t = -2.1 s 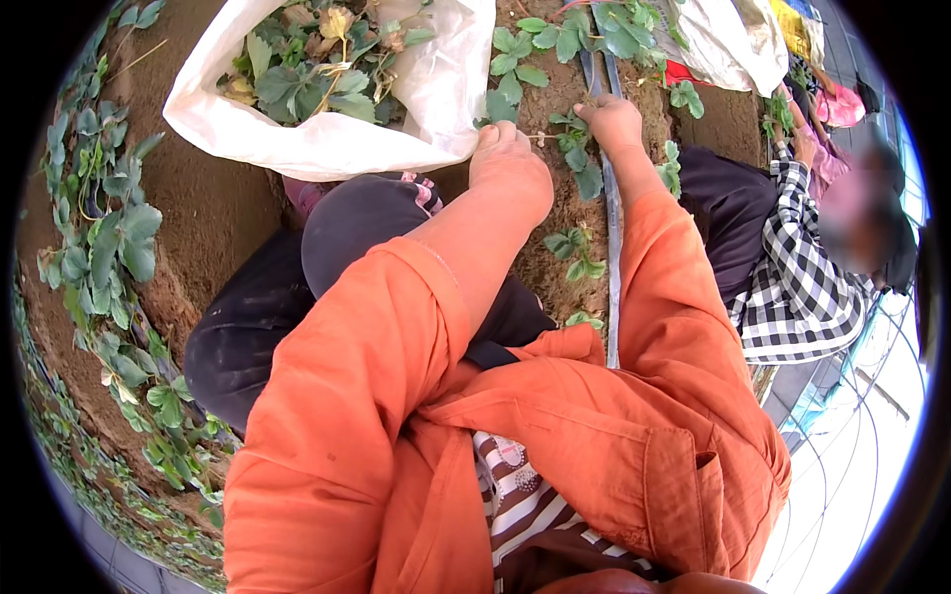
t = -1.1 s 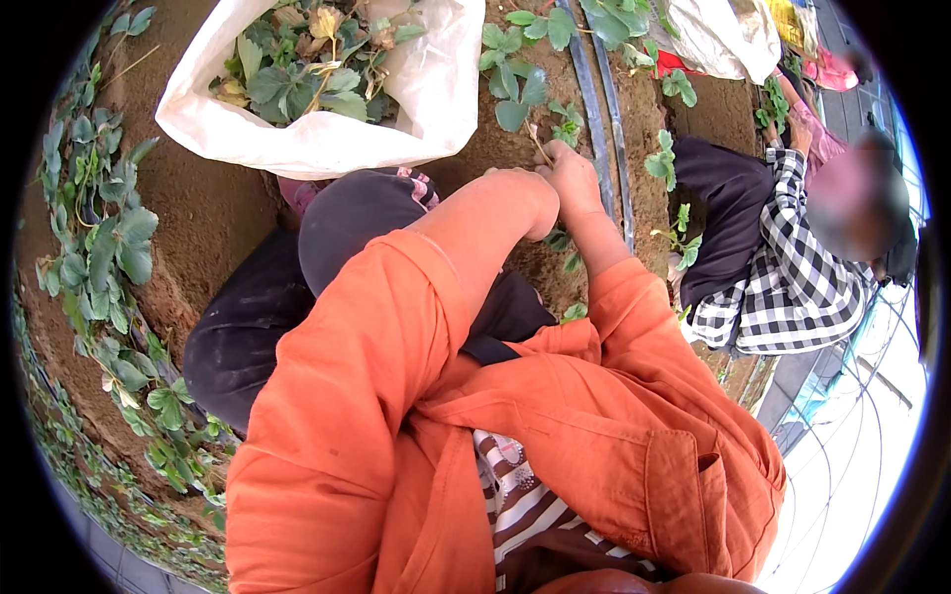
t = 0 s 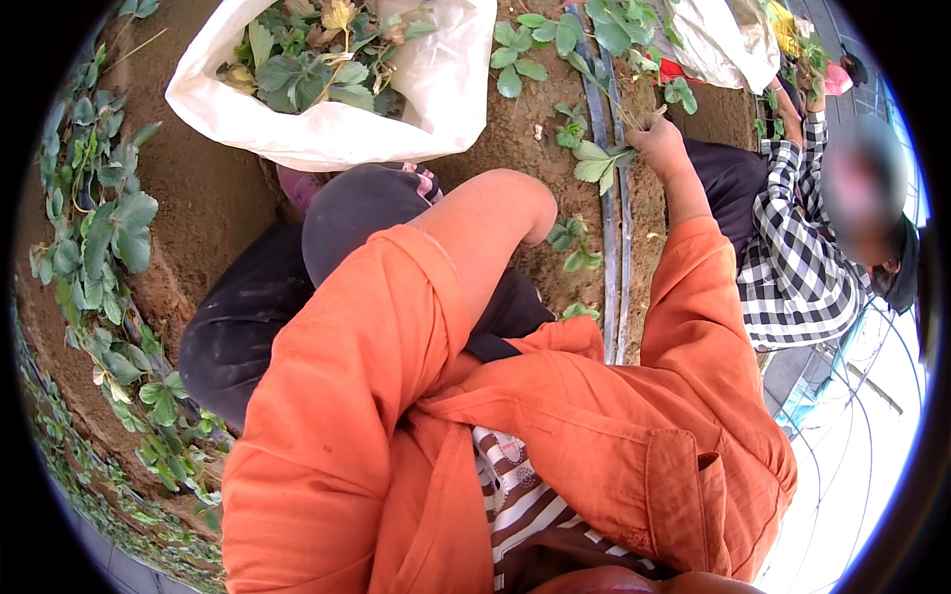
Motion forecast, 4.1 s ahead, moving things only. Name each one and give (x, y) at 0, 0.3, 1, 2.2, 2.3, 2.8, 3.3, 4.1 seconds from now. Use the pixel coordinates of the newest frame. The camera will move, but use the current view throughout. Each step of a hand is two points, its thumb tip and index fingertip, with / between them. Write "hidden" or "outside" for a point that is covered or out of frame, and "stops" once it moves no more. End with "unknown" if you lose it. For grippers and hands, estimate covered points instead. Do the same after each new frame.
handful of strawberry leaves and dry stems: (609, 153) (598, 154) outside hidden hidden hidden hidden hidden
bunch of strawberry leaves with reddish stems: (516, 56) (516, 56) (516, 56) (522, 66) (522, 67) (553, 89) (564, 95) (559, 79)
left hand: (519, 238)/(512, 230) (521, 239)/(515, 233) (516, 234)/(524, 227) (519, 231)/(527, 226) (519, 234)/(529, 224) (520, 230)/(529, 224) (522, 234)/(530, 218) (532, 230)/(538, 225)
right hand: (623, 132)/(628, 128) (570, 123)/(590, 118) outside (543, 34)/(542, 45) (538, 34)/(537, 46) (535, 53)/(540, 48) (561, 65)/(574, 60) (571, 37)/(570, 41)

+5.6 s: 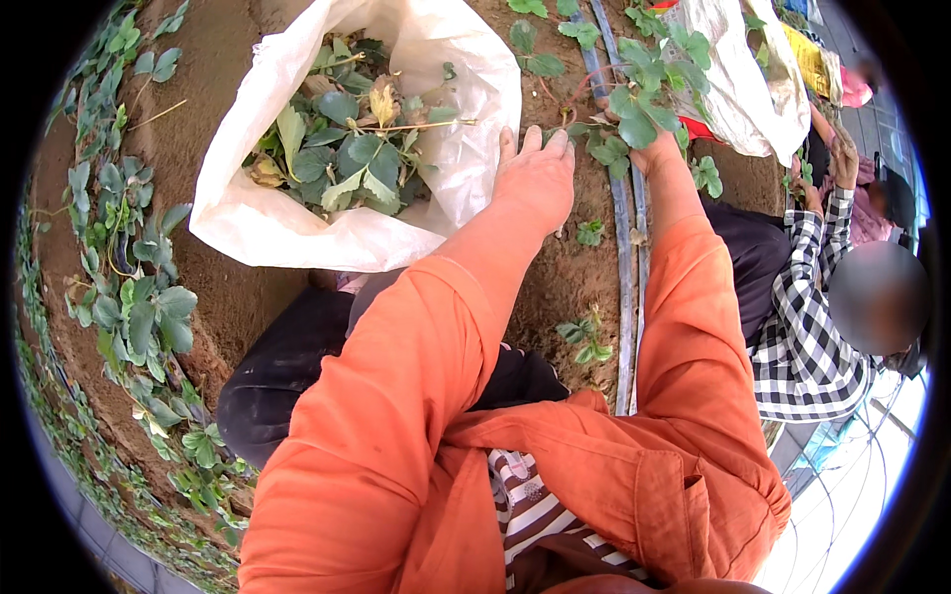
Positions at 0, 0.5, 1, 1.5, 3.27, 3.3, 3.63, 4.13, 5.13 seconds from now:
white woven sack of leaves: (361, 137) (361, 137) (361, 137) (361, 137) (366, 114) (374, 119) (350, 77) (297, 26) outside
bunch of strawberry leaves with reddish stems: (611, 144) (592, 114) (580, 104) (537, 71) hidden hidden hidden hidden hidden
left hand: (549, 177)/(565, 144) (549, 185)/(562, 154) (557, 191)/(568, 155) (564, 185)/(574, 160) (258, 187)/(238, 184) (262, 194)/(246, 195) (179, 38)/(186, 39) unknown
right hand: (622, 98)/(614, 96) (579, 87)/(577, 92) (571, 81)/(579, 82) (538, 104)/(553, 90) (485, 183)/(500, 156) (480, 201)/(491, 178) (440, 76)/(434, 52) unknown

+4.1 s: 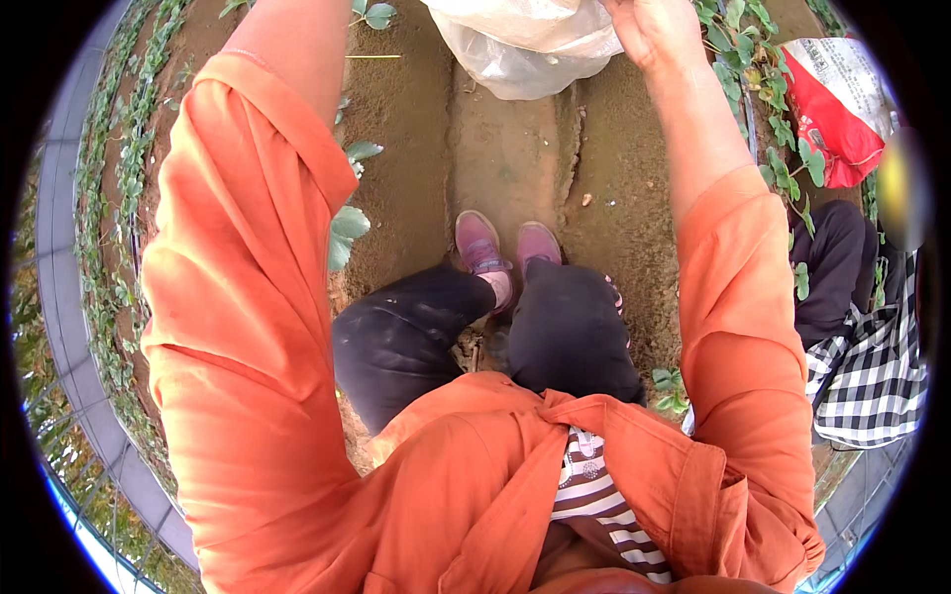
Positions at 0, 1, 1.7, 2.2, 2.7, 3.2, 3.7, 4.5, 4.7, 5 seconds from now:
white woven sack of leaves: (523, 37) outside stops
left hand: outside (376, 419)/(360, 404) (388, 412)/(374, 395) (384, 395)/(372, 378) (382, 394)/(368, 381) (354, 375)/(342, 380) (340, 391)/(326, 396) (372, 385)/(358, 387) (355, 371)/(343, 374) (356, 380)/(341, 379)
right hand: outside (507, 336)/(512, 329) (537, 371)/(538, 370) (512, 287)/(512, 282) (518, 287)/(515, 286) (530, 288)/(526, 289) (531, 282)/(525, 281) (520, 235)/(521, 233) (485, 170)/(490, 167) (457, 79)/(446, 75)

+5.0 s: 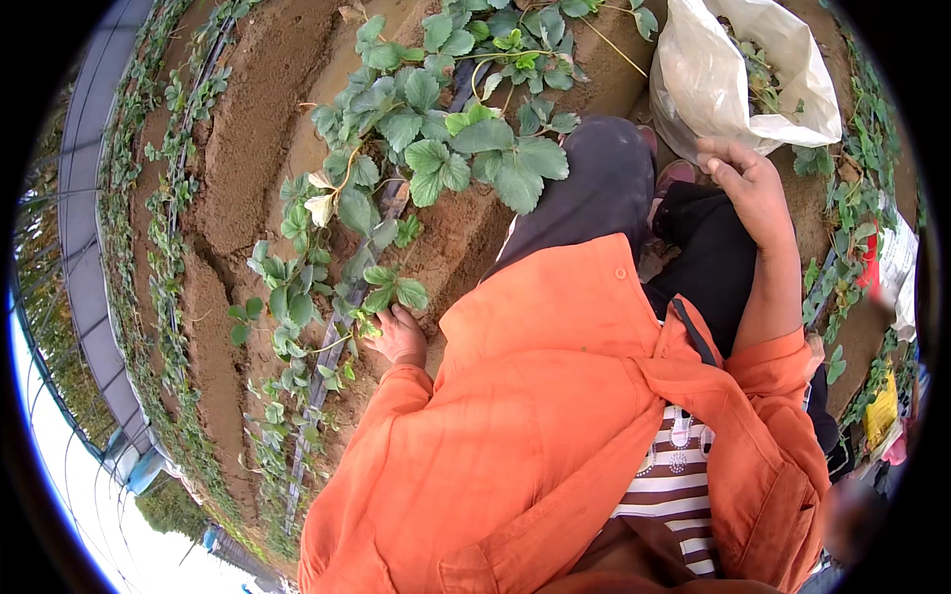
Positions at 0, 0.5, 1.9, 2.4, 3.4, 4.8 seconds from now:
left hand: (399, 310)/(380, 299) (466, 201)/(454, 188) (492, 135)/(491, 105) (458, 165)/(455, 161) (512, 204)/(513, 194) (468, 159)/(460, 146)
right hand: (711, 165)/(699, 148) (635, 114)/(618, 102) (497, 150)/(496, 155) (487, 161)/(499, 158) (466, 136)/(462, 127) (488, 93)/(484, 95)

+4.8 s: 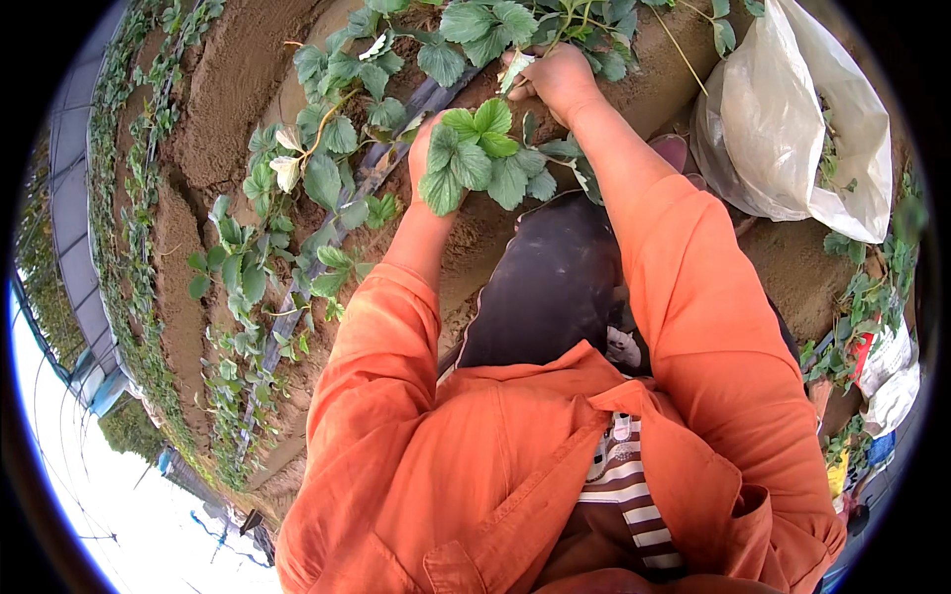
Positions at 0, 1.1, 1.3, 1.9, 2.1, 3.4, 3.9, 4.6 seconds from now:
bunch of large strawberry leaves and runners: (519, 71) (502, 75) (501, 76) (505, 100) (490, 96) (631, 129) (818, 174) hidden
left hand: (471, 135)/(465, 118) (429, 140)/(421, 126) (405, 118)/(408, 112) (443, 139)/(434, 131) (431, 133)/(428, 125) (437, 174)/(435, 177) (729, 245)/(759, 208) (449, 174)/(432, 150)
right hand: (513, 63)/(508, 64) (492, 67)/(497, 79) (490, 69)/(496, 81) (496, 96)/(501, 109) (479, 131)/(494, 136) (635, 159)/(632, 149) (783, 224)/(786, 188) (685, 130)/(674, 113)

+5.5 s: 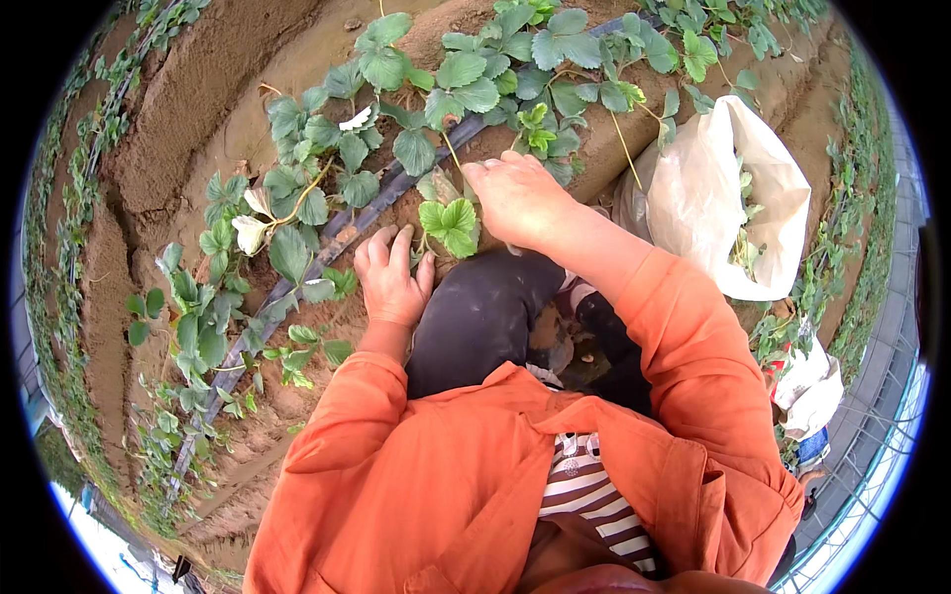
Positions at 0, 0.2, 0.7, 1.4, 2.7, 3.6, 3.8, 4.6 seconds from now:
strawberry runner with wilted leaves: (458, 175) (493, 194) (493, 194) (493, 194) (493, 194) (493, 194) (493, 194) (530, 98)
small pale strawberry leaf sprig: hidden hidden hidden hidden (556, 140) (574, 101) (580, 157) (575, 82)
right hand: (488, 186)/(479, 172) (519, 135)/(508, 126) (517, 129)/(527, 113) (521, 117)/(514, 107) (545, 143)/(549, 148) (577, 88)/(561, 76) (557, 123)/(546, 112) (543, 58)/(542, 43)

